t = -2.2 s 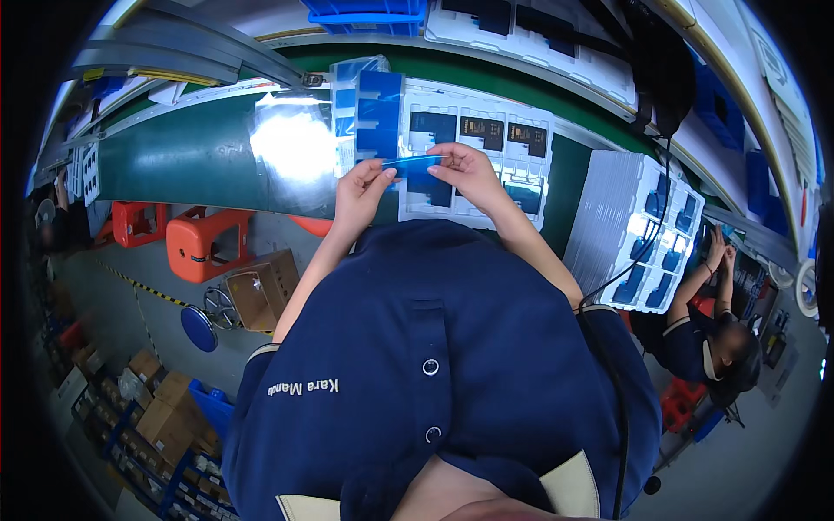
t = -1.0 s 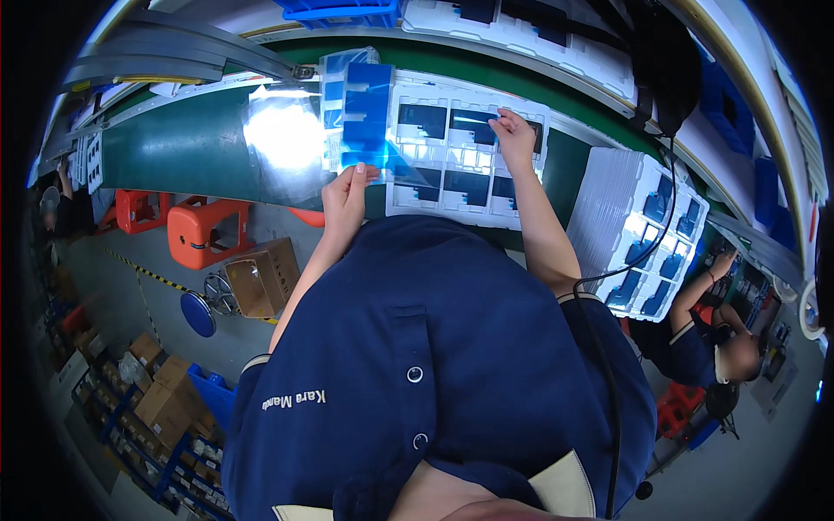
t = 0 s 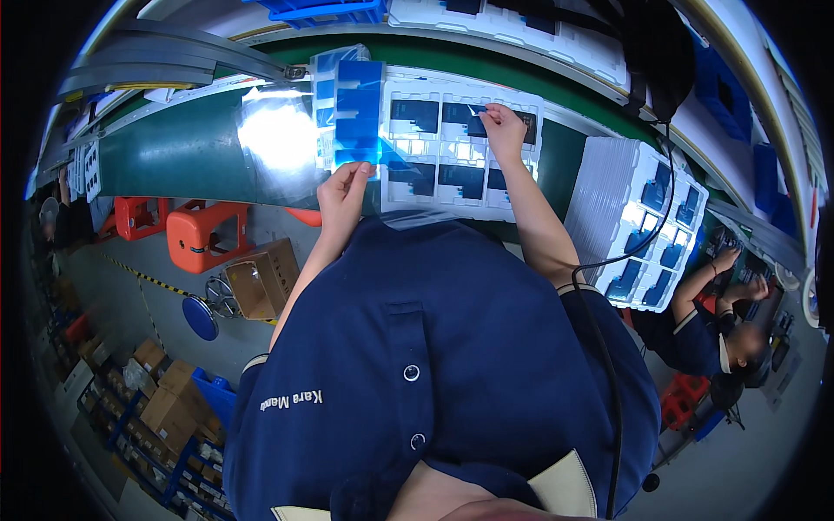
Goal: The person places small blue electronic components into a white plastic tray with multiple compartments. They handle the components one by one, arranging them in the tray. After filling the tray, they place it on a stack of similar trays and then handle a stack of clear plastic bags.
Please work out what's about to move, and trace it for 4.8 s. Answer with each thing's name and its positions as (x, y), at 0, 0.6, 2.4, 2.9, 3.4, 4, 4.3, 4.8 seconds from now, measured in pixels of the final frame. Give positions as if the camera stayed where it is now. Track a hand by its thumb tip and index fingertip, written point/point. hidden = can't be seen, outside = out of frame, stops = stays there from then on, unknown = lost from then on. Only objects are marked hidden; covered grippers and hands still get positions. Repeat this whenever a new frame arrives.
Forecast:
blue protective film piece: hidden (398, 143) (510, 122) (508, 122) (508, 122) (506, 119) (510, 123) (514, 121)
blue protective film piece: hidden hidden (363, 162) (364, 158) (364, 159) (375, 156) (358, 143) (413, 161)
clear plastic backing sheet: (409, 182) (401, 172) (415, 155) (415, 157) (416, 158) (393, 174) (371, 171) (413, 187)
left hand: (363, 167)/(369, 167) (373, 172)/(369, 148) (371, 171)/(367, 169) (376, 171)/(371, 170) (375, 172)/(371, 171) (342, 169)/(349, 160) (341, 164)/(347, 161) (397, 170)/(401, 180)
right hand: (482, 114)/(488, 107) (481, 121)/(490, 102) (525, 125)/(531, 115) (525, 126)/(532, 118) (525, 125)/(531, 118) (521, 122)/(535, 110) (533, 135)/(546, 133) (531, 163)/(534, 162)

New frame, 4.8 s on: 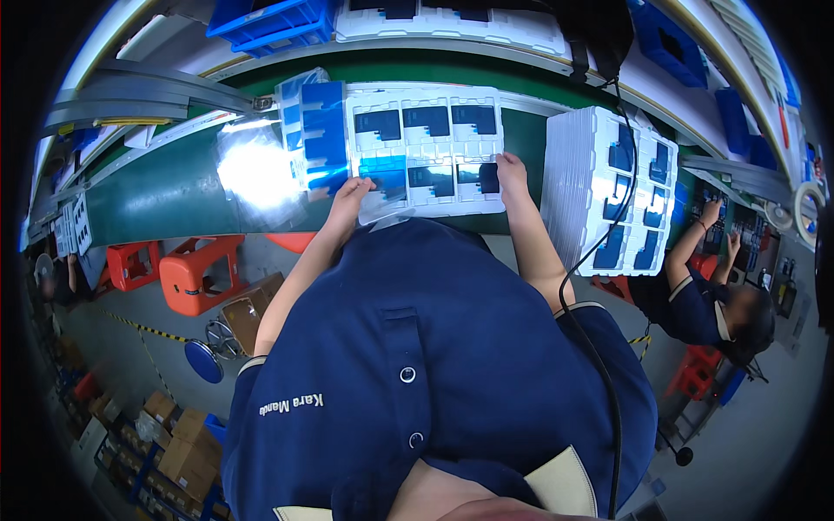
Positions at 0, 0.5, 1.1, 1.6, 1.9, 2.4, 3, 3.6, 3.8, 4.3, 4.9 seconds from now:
white six-compartment tray: (427, 151) (432, 146) (475, 174) (460, 187) (447, 200) (505, 224) (595, 243) (637, 204) (644, 210) (637, 202) (635, 198)
blue protective film piece: (426, 120) (434, 106) (493, 131) (487, 152) (479, 168) (549, 197) (622, 239) (661, 208) (667, 211) (659, 209) (658, 207)
blue protective film piece: (474, 117) (493, 111) (542, 165) (530, 196) (518, 214) (571, 257) (622, 286) (654, 254) (661, 257) (654, 245) (648, 254)
blue protective film piece: (383, 171) (374, 151) (411, 134) (405, 136) (399, 146) (470, 144) (589, 180) (599, 195) (609, 190) (607, 163) (477, 123)
clear plastic backing sheet: (387, 195) (381, 182) (405, 167) (397, 168) (385, 176) (449, 174) (574, 195) (598, 206) (608, 202) (607, 184) (481, 154)
left hand: (369, 181)/(374, 191) (354, 168)/(357, 178) (386, 140)/(385, 154) (377, 140)/(374, 154) (373, 149)/(370, 163) (442, 138)/(433, 154) (570, 159)/(558, 166) (581, 188)/(574, 189) (590, 185)/(582, 187) (585, 158)/(585, 165) (458, 137)/(459, 143)
right hand: (499, 155)/(502, 154) (509, 160)/(515, 159) (531, 215)/(526, 207) (514, 239)/(506, 228) (512, 257)/(500, 249) (539, 289)/(534, 277) (577, 294)/(576, 289) (609, 255)/(622, 269) (629, 252)/(651, 263) (641, 232)/(662, 241) (509, 234)/(512, 218)

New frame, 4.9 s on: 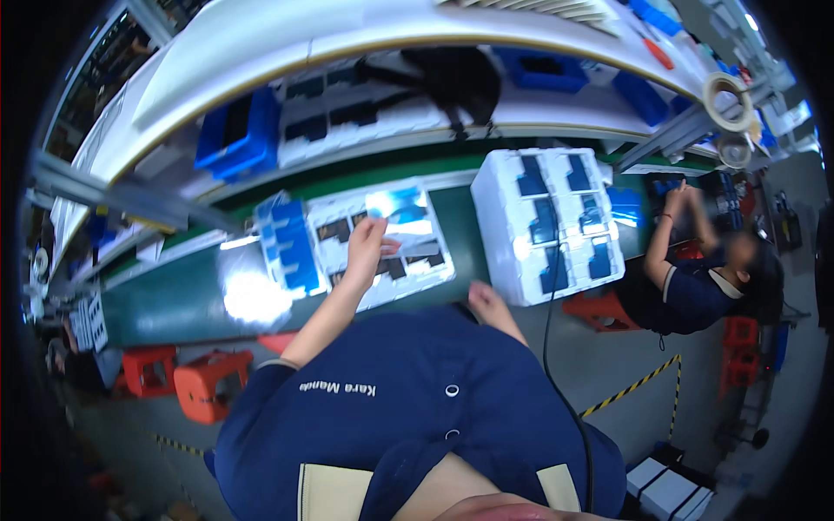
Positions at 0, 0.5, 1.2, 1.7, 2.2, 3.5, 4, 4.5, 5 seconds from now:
blue protective film piece: (396, 204) (348, 242) (357, 247) (352, 271) (351, 274) stops
clear plastic backing sheet: (401, 227) (349, 257) (300, 324) (254, 285) (247, 286) (247, 286) (247, 286) hidden hidden
clear plastic backing sheet: hidden (291, 246) (291, 246) (291, 246) (291, 246) (296, 248) (293, 246) (319, 265) (332, 274)
left hand: (383, 219)/(389, 225) (349, 264)/(345, 249) (300, 308)/(299, 305) (246, 274)/(224, 281) (348, 307)/(334, 279) (303, 280)/(289, 279) (290, 278)/(293, 286) (331, 282)/(326, 270) (341, 284)/(340, 292)
right hand: (467, 296)/(468, 282) (372, 251)/(370, 239) (384, 241)/(386, 235) (371, 275)/(373, 260) (370, 271)/(371, 263) (390, 282)/(393, 270) (384, 286)/(386, 281) (349, 281)/(345, 253) (363, 275)/(364, 277)

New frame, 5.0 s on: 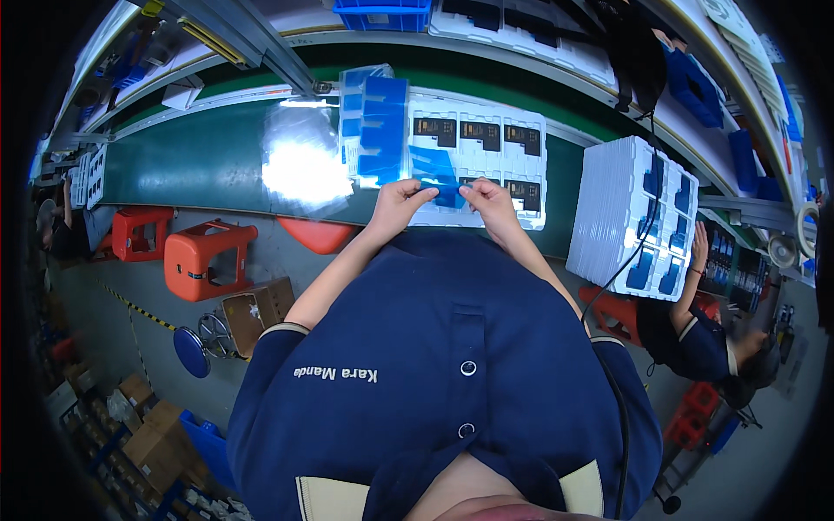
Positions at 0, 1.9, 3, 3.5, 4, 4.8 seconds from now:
clear plastic backing sheet: (433, 178) (402, 168) (428, 180) (435, 192) (442, 200) (431, 193)
blue protective film piece: (447, 195) (477, 189) stops
blue protective film piece: hidden hidden hidden (442, 193) (462, 204) (518, 194)
left hand: (433, 192)/(425, 201) (392, 171)/(401, 182) (420, 198)/(416, 164) (429, 196)/(429, 195) (432, 198)/(422, 207) (405, 180)/(408, 193)
right hand: (462, 192)/(460, 194) (490, 191)/(496, 184) (473, 196)/(489, 167) (460, 195)/(458, 197) (479, 197)/(476, 199) (530, 198)/(535, 189)

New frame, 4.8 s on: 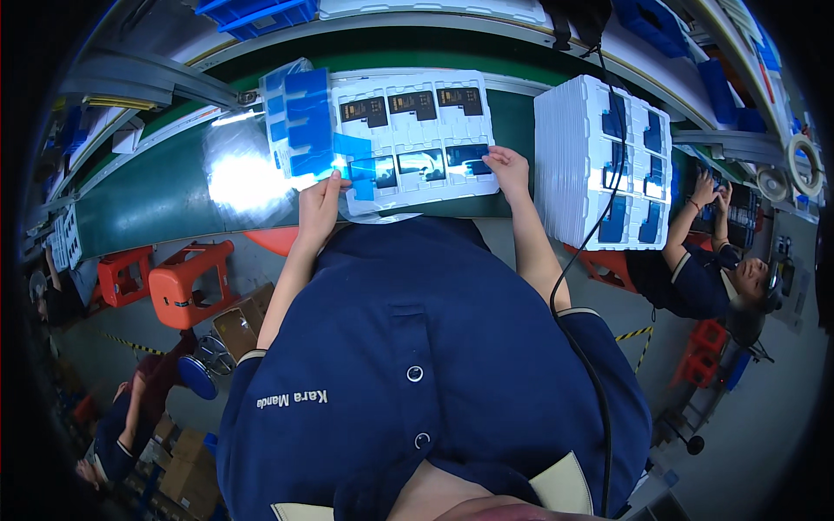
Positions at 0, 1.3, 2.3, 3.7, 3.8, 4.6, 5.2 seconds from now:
clear plastic backing sheet: (365, 180) (358, 169) (337, 170) (312, 147) (311, 147) (323, 161) (304, 167)
blue protective film piece: hidden hidden (352, 138) (366, 115) (366, 115) (356, 110) (356, 110)
blue protective film piece: hidden hidden hidden (321, 167) (321, 167) (345, 146) (342, 147)
left hand: (337, 173)/(346, 183) (339, 174)/(331, 149) (329, 165)/(323, 181) (304, 158)/(306, 156) (304, 158)/(307, 155) (334, 171)/(327, 138) (324, 182)/(320, 151)
right hand: (484, 160)/(489, 149) (480, 154)/(498, 129) (380, 128)/(378, 124) (385, 110)/(387, 101) (384, 110)/(385, 100) (355, 146)/(352, 139) (348, 156)/(344, 147)

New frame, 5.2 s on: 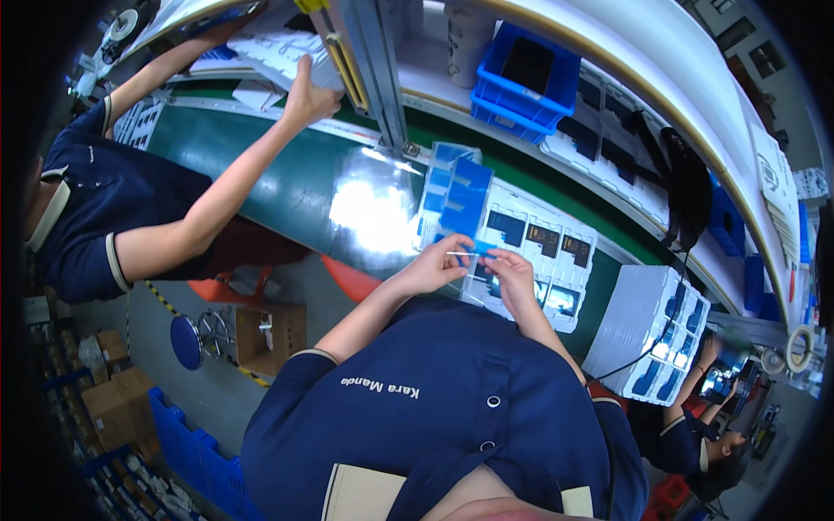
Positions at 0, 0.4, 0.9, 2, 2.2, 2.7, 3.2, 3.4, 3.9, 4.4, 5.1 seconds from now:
clear plastic backing sheet: (467, 259) (458, 271) (378, 217) (390, 195) (390, 195) (390, 195) hidden hidden hidden hidden hidden
blue protective film piece: (482, 249) (489, 246) (540, 225) (531, 241) stops
clear sheet with blue films: (465, 201) (465, 201) (465, 201) (465, 201) (465, 201) (465, 201) (458, 214) (458, 214) (453, 213) (450, 212) (446, 209)
left hand: (464, 274)/(472, 247) (446, 271)/(460, 229) (377, 193)/(361, 194) (510, 271)/(516, 221) (509, 271)/(517, 225) (511, 270)/(525, 234) (437, 230)/(423, 216) (443, 231)/(425, 221) (428, 217)/(418, 221) stops
right hand: (489, 262)/(488, 252) (512, 249)/(511, 243) (540, 251)/(544, 239) (543, 246)/(550, 240) (543, 246)/(549, 241) (543, 244)/(551, 238) (569, 271)/(593, 271) (564, 277)/(585, 275) (540, 277)/(566, 268) (488, 276)/(500, 258) (453, 255)/(468, 231)

